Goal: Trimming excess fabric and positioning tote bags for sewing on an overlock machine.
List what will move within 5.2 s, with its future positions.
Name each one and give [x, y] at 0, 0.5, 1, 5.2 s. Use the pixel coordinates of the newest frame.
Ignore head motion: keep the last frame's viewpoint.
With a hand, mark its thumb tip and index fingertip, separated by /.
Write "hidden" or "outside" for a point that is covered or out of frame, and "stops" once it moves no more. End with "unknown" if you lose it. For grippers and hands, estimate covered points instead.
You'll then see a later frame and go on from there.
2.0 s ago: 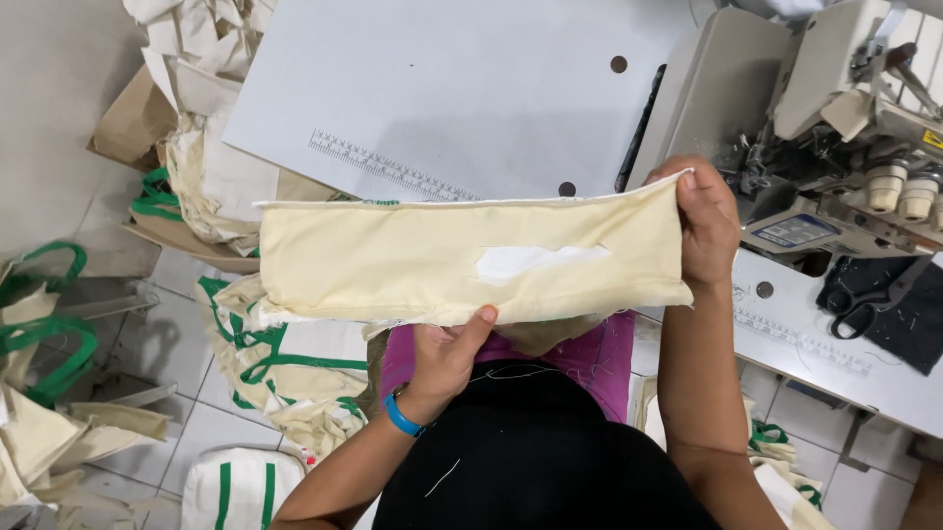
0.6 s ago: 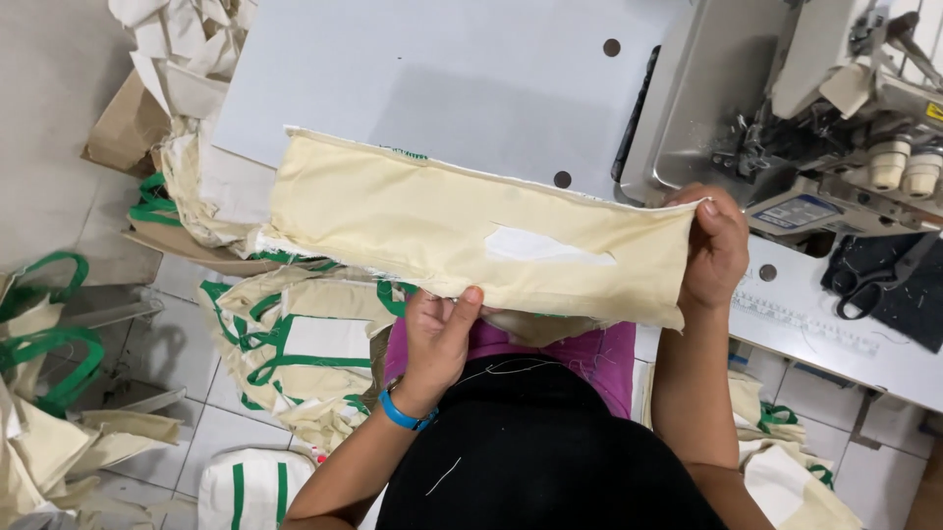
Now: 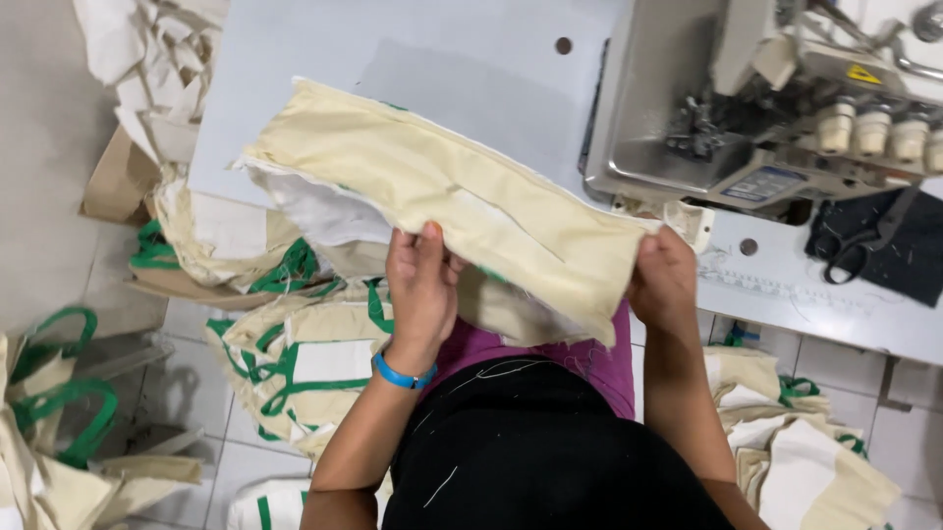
cream tote bag with white panel and green handles: [442, 218] [453, 201] [497, 189] hidden
left hand: [428, 228]/[429, 211] [561, 209]/[596, 187] [634, 178]/[653, 166] [672, 132]/[671, 119]
right hand: [645, 251]/[622, 245] [638, 201]/[619, 196] [629, 213]/[625, 215] outside/[929, 284]

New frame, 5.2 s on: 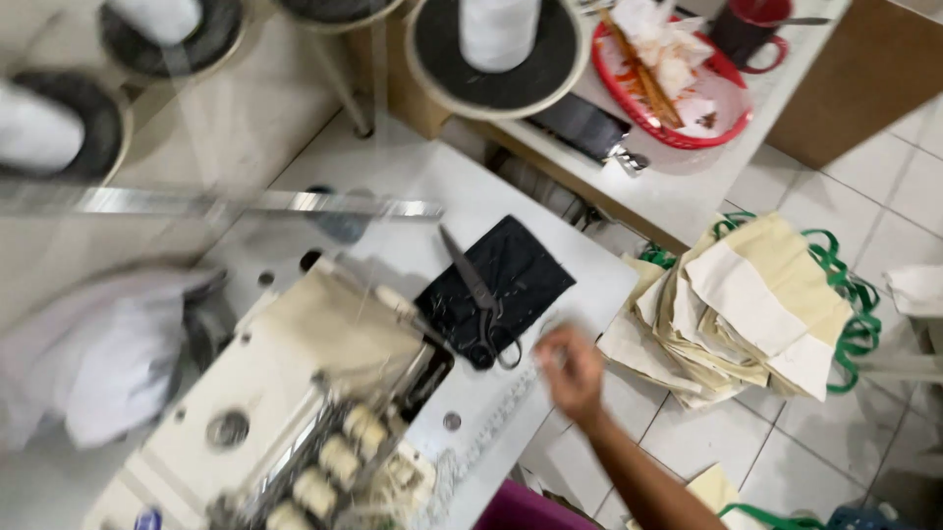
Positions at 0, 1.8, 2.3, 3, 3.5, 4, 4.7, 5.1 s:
right hand: [542, 352]/[539, 355] [591, 135]/[563, 106] [589, 123]/[571, 84] outside outside outside outside outside

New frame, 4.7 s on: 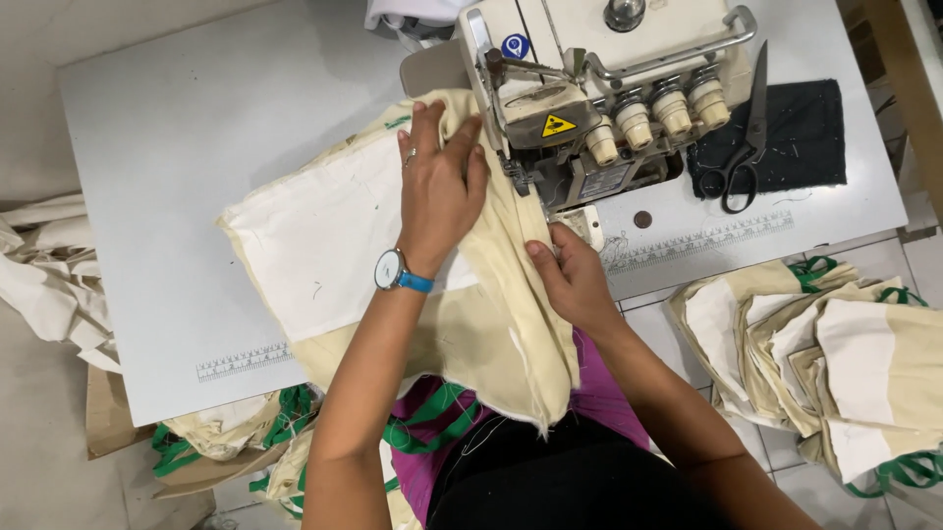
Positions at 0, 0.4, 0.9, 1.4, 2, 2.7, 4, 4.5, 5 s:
cream tote bag with white panel and green handles: [401, 258] [399, 246] [398, 231] [380, 182] [370, 165] [325, 165] [308, 207] [322, 318] [316, 335]
black scissors: [748, 147] [748, 147] [748, 147] [748, 147] [748, 147] [753, 142] [526, 313] [820, 149] [756, 193]
left hand: [477, 151]/[477, 122] [460, 107]/[457, 73] [529, 274]/[519, 247] [483, 207]/[487, 178] [519, 259]/[525, 232] [479, 197]/[472, 166] [432, 251]/[424, 243] [424, 456]/[423, 449] [432, 403]/[436, 396]
right hand: [540, 244]/[531, 250] [533, 267]/[529, 260] [556, 289]/[546, 292] [534, 251]/[525, 265] [548, 245]/[533, 261] [732, 163]/[768, 166] [577, 354]/[565, 357] [788, 166]/[810, 189] [569, 299]/[550, 276]

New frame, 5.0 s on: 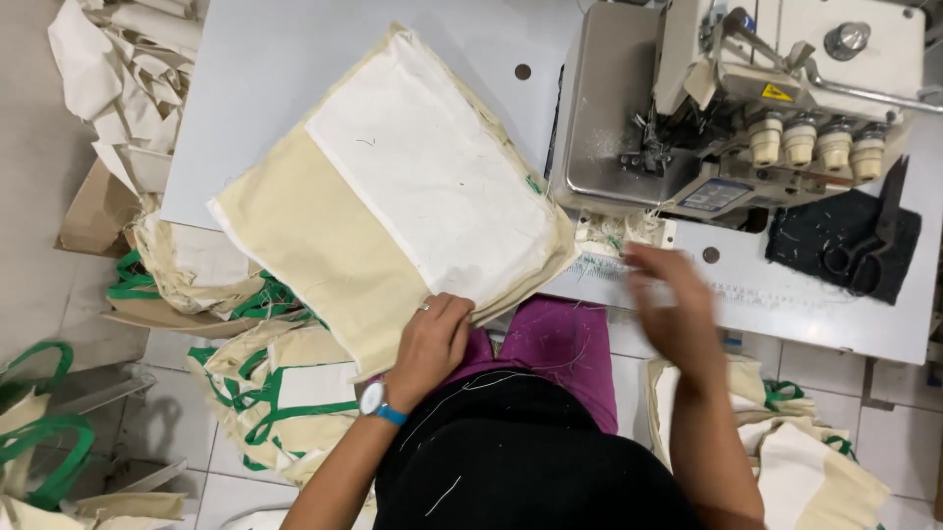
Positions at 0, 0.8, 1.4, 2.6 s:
cream tote bag with white panel and green handles: [390, 206] [91, 411] [263, 243] [212, 285]
left hand: [465, 317]/[469, 314] outside outside outside
right hand: [641, 276]/[636, 248] [310, 426]/[247, 377] [325, 238]/[327, 200] [227, 167]/[236, 180]

